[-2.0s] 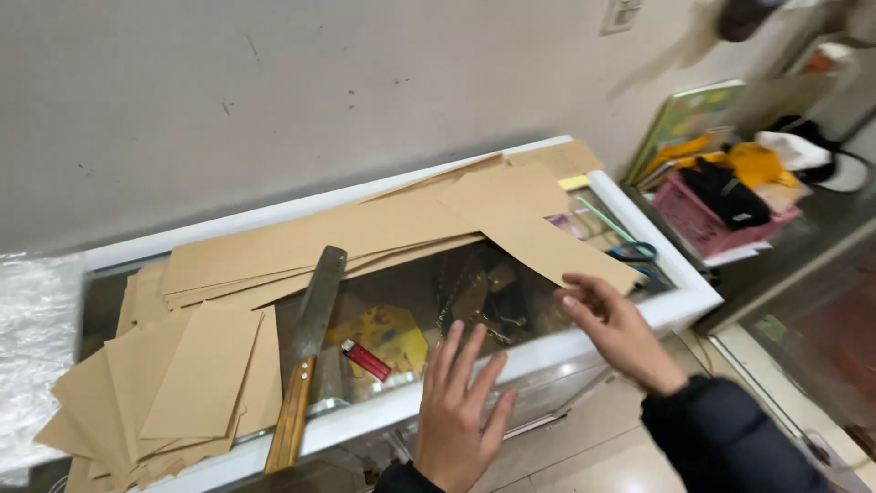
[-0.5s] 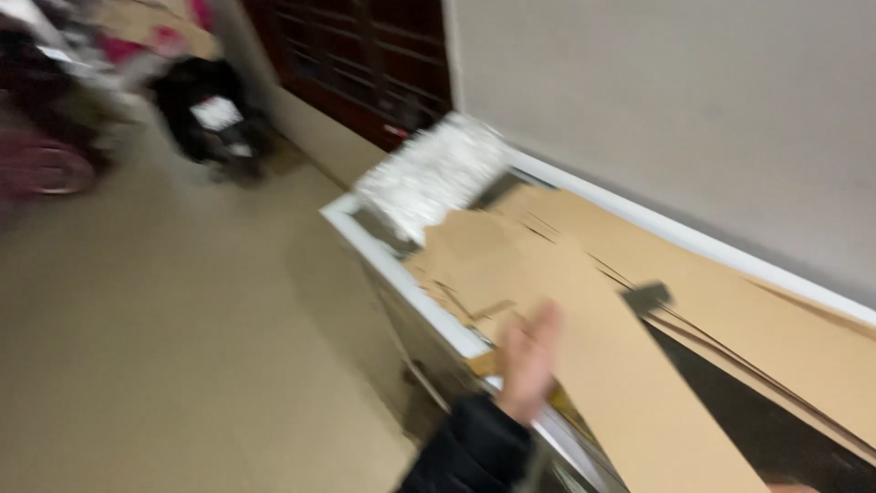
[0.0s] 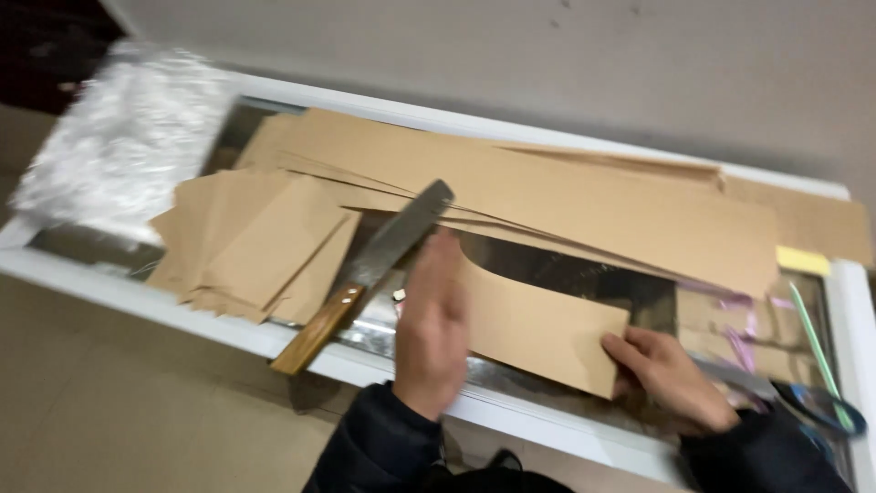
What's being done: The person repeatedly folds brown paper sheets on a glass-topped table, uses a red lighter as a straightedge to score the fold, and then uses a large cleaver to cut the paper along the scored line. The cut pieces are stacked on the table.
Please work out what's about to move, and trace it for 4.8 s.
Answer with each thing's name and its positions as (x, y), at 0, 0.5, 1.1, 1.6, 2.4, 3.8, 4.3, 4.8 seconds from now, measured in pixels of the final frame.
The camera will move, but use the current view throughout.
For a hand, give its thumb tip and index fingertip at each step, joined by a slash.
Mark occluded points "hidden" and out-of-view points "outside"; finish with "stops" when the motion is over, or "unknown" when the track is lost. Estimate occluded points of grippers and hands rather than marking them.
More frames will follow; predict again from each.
folded brown paper piece: (527, 329) (538, 334) (544, 334) (543, 332) (545, 336) (571, 341) (572, 341) (578, 338)
red lighter: (401, 301) (401, 301) (401, 301) (401, 301) (401, 301) (405, 313) (471, 307) (503, 297)
left hand: (446, 297)/(455, 234) (592, 394)/(567, 318) (516, 353)/(510, 297) (490, 349)/(494, 301) (488, 349)/(493, 310) (426, 326)/(395, 303) (477, 329)/(470, 306) (499, 308)/(501, 292)
right hand: (602, 339)/(605, 362) (595, 342)/(580, 358) (588, 344)/(587, 359) (591, 343)/(591, 359) (590, 348)/(587, 359) (521, 347)/(520, 316) (515, 353)/(507, 333) (516, 352)/(507, 334)

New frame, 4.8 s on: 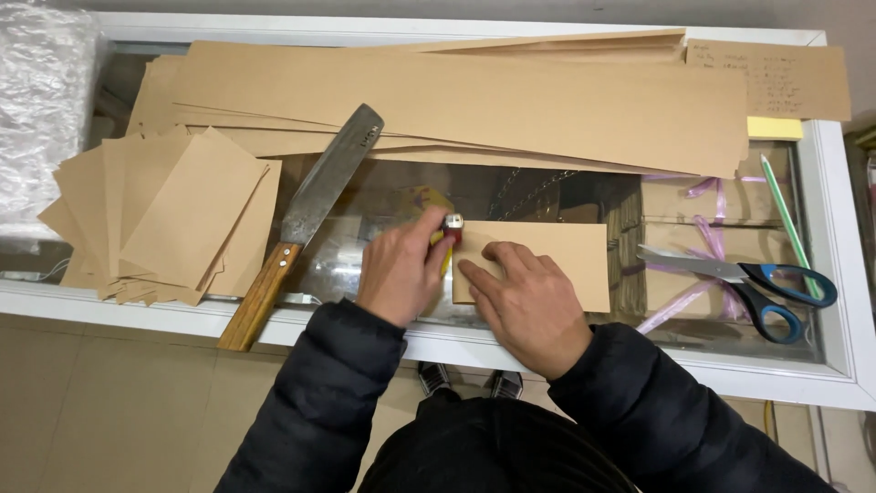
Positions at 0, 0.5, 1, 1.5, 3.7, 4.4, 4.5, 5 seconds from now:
red lighter: (452, 231) (453, 218) (449, 290) (452, 235) (358, 284) stops
left hand: (450, 244)/(450, 226) (455, 234)/(452, 214) (449, 302)/(455, 286) (455, 251)/(449, 236) (387, 217)/(357, 165) (387, 216)/(364, 168) (395, 224)/(376, 178) (398, 276)/(405, 251)

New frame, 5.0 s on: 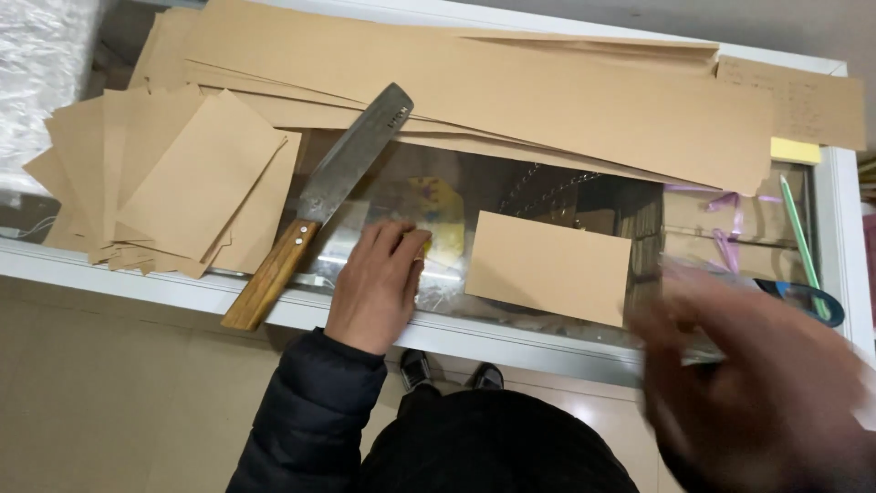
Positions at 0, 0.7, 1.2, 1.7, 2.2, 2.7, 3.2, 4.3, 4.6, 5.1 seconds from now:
folded brown paper piece: (550, 268) (548, 267) (525, 329) (587, 274) (606, 277) (620, 265) (603, 263) (568, 289) (595, 285) (561, 291)
cleaver with wooden handle: (326, 196) (326, 196) (326, 196) (324, 200) (321, 194) (393, 248) (399, 249) (462, 255) (420, 266) (464, 259)
left hand: (417, 264)/(427, 239) (463, 270)/(450, 223) (487, 283)/(485, 288) (331, 246)/(293, 205) (315, 243)/(288, 197) (369, 291)/(345, 253) (381, 295)/(361, 251) (426, 299)/(420, 259) (393, 307)/(373, 265) (443, 296)/(428, 253)
right hand: (587, 267)/(583, 211) (576, 267)/(587, 254) (549, 346)/(529, 331) (597, 272)/(581, 290) (615, 272)/(593, 287) (627, 261)/(603, 281) (613, 263)/(601, 274) (560, 295)/(577, 310) (609, 294)/(600, 300) (573, 299)/(566, 305)

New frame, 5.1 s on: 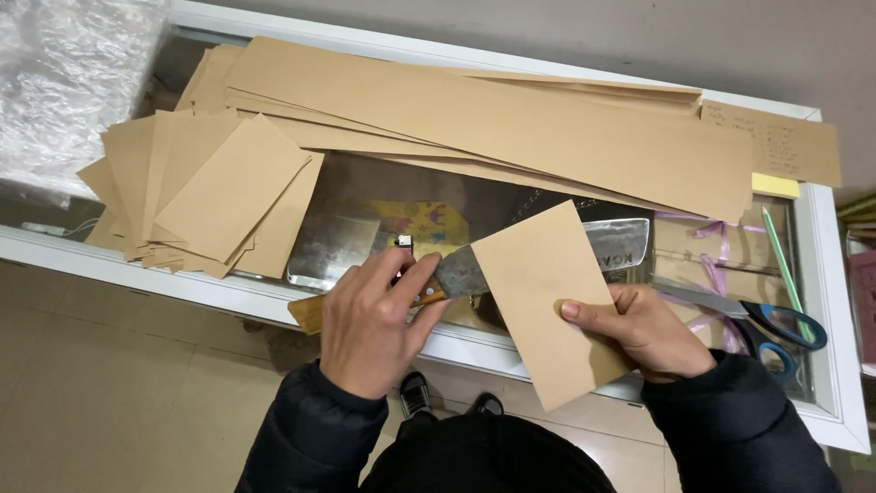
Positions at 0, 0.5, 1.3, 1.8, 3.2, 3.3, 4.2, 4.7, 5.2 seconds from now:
folded brown paper piece: (553, 301) (583, 301) (580, 306) (542, 311) (544, 318) (550, 304) (474, 257) (236, 214) (214, 166)
cleaver with wooden handle: (465, 271) (422, 277) (425, 276) (462, 274) (333, 242) (307, 253) (325, 239) stops
left hand: (444, 300)/(432, 259) (397, 312)/(382, 269) (399, 310)/(383, 265) (437, 301)/(429, 257) (320, 280)/(295, 243) (303, 288)/(271, 261) (349, 275)/(315, 227) (173, 224)/(132, 170) (225, 258)/(203, 221)
right hand: (565, 310)/(559, 317) (596, 308)/(591, 322) (593, 311)/(589, 328) (558, 317)/(553, 332) (556, 327)/(553, 344) (561, 307)/(552, 322) (479, 266)/(470, 255) (431, 259)/(415, 263) (464, 179)/(480, 144)

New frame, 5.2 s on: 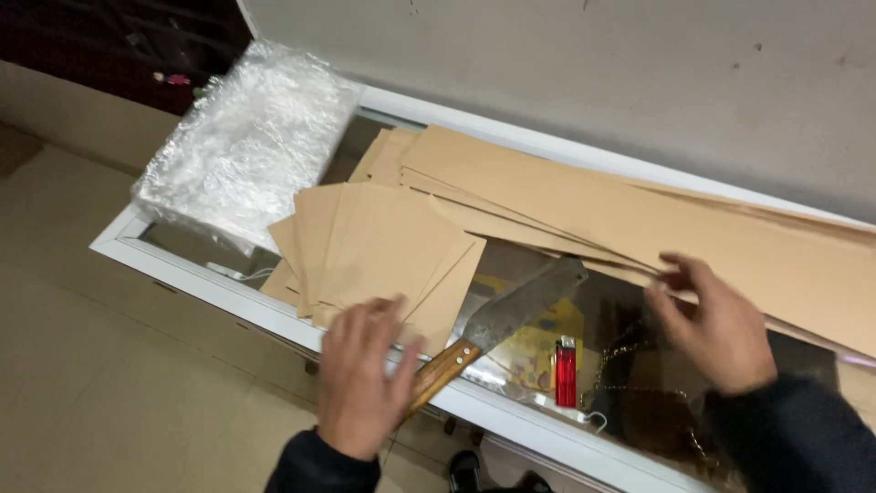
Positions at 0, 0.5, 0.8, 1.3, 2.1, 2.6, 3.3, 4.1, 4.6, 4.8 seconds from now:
cleaver with wooden handle: (490, 326) (471, 327) (453, 326) stops
long brown paper strip: (684, 240) (692, 238) (711, 234) (685, 327) (629, 345) (549, 332) (606, 331) (716, 403) stops
left hand: (419, 342)/(401, 300) (440, 375)/(437, 341) (556, 397)/(552, 360) (628, 325)/(589, 296) (480, 295)/(432, 296) (430, 305)/(396, 282) (449, 260)/(428, 246) outside/(828, 451) outside/(834, 461) outside/(834, 460)
right hand: (648, 295)/(662, 259) (662, 268)/(668, 260) (689, 243)/(697, 248) (782, 456)/(774, 433) (824, 414)/(831, 395) (789, 392)/(853, 384) outside (862, 476)/(816, 475) (856, 489)/outside (855, 487)/outside

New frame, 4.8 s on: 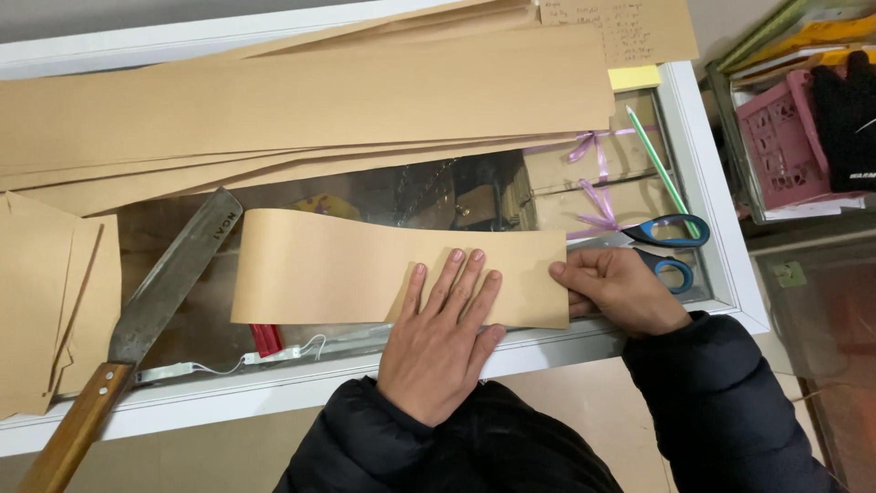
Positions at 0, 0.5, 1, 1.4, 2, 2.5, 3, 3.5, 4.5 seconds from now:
red lighter: (267, 338) (267, 338) (267, 338) (267, 338) (267, 338) (267, 338) (267, 338) (267, 338) (240, 300)
long brown paper strip: (400, 274) (399, 272) (398, 273) (480, 274) (499, 272) (553, 253) (512, 267) (497, 273) (465, 253)
left hand: (505, 331)/(499, 269) (508, 332)/(500, 269) (507, 334)/(500, 271) (392, 319)/(372, 254) (333, 332)/(335, 280) (315, 329)/(318, 274) (331, 335)/(329, 285) (334, 342)/(330, 281) (243, 313)/(212, 292)
right hand: (552, 266)/(559, 289) (553, 266)/(571, 292) (553, 265)/(565, 290) (631, 259)/(633, 280) (646, 245)/(647, 262) (684, 231)/(700, 251) (677, 240)/(684, 261) (660, 254)/(656, 268) (336, 298)/(322, 267)

